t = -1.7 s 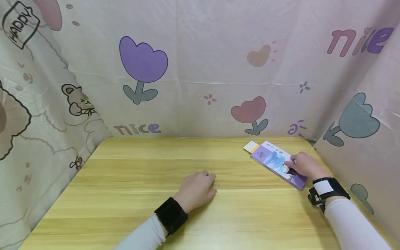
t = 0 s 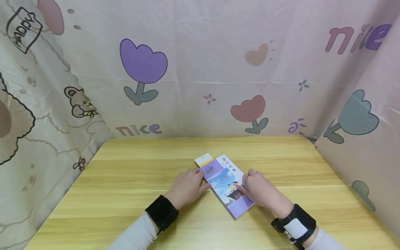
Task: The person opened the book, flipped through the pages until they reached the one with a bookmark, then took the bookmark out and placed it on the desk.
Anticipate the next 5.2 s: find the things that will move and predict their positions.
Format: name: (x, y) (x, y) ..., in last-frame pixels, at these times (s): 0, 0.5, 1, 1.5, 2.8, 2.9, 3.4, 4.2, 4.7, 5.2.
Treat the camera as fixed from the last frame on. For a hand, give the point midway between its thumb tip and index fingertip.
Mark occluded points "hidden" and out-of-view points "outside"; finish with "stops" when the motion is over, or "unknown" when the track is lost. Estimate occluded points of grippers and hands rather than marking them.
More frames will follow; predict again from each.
purple and white paperback book: (227, 185) (222, 190) (219, 191) (215, 192) (217, 190) (217, 190) (219, 189) (220, 188) (220, 187) (216, 188)
left hand: (203, 185) (198, 179) (198, 188) (195, 195) (199, 198) (200, 197) (201, 196) (200, 197) (196, 185) (196, 172)
right hand: (237, 187) (232, 203) (230, 203) (228, 203) (232, 193) (232, 192) (233, 190) (234, 188) (232, 184) (215, 184)

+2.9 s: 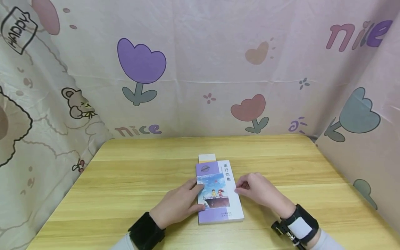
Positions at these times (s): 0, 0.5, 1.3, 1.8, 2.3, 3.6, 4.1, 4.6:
purple and white paperback book: (218, 191) (220, 190) (220, 189) (220, 188) (217, 189) (208, 188) (201, 188) (203, 189)
left hand: (201, 198) (202, 197) (201, 198) (197, 186) (197, 173) (178, 175) (174, 188) (175, 191)
right hand: (233, 192) (234, 190) (235, 188) (233, 185) (216, 185) (188, 200) (187, 210) (202, 208)

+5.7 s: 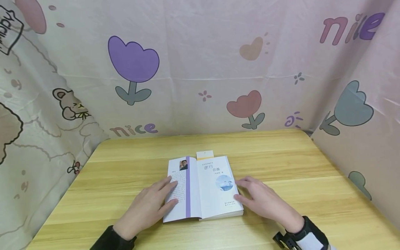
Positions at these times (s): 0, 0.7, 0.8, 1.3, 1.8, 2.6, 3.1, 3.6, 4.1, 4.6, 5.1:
right hand: (232, 190) (232, 190) (231, 190) (231, 190) (230, 188) (229, 184) (224, 181) (214, 186) (202, 189) (195, 191) (190, 195)

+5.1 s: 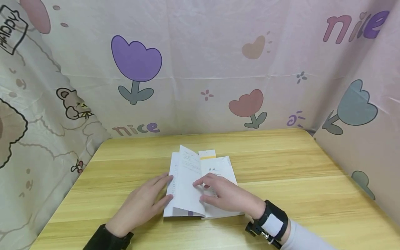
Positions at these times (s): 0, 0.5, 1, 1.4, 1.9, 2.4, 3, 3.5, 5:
left hand: (168, 188) (164, 180) (172, 185) (181, 189) (183, 193) (183, 195) unknown
right hand: (193, 194) (192, 199) (191, 203) (191, 205) (192, 205) (200, 199) (228, 189) (232, 191) (231, 187)

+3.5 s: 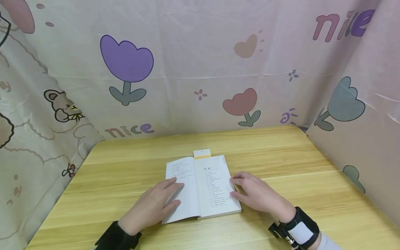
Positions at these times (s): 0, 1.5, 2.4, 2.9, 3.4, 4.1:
right hand: (228, 189) (227, 186) (226, 180) (217, 181) (207, 182) (196, 187)

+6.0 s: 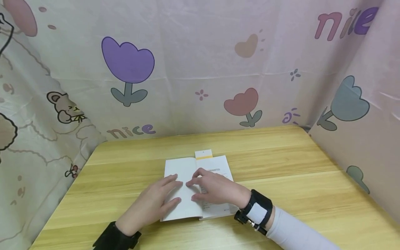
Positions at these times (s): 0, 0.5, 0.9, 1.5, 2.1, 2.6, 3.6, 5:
right hand: (185, 194) (192, 191) (211, 182) (225, 185) (227, 187) (227, 188) (230, 178) (220, 181)

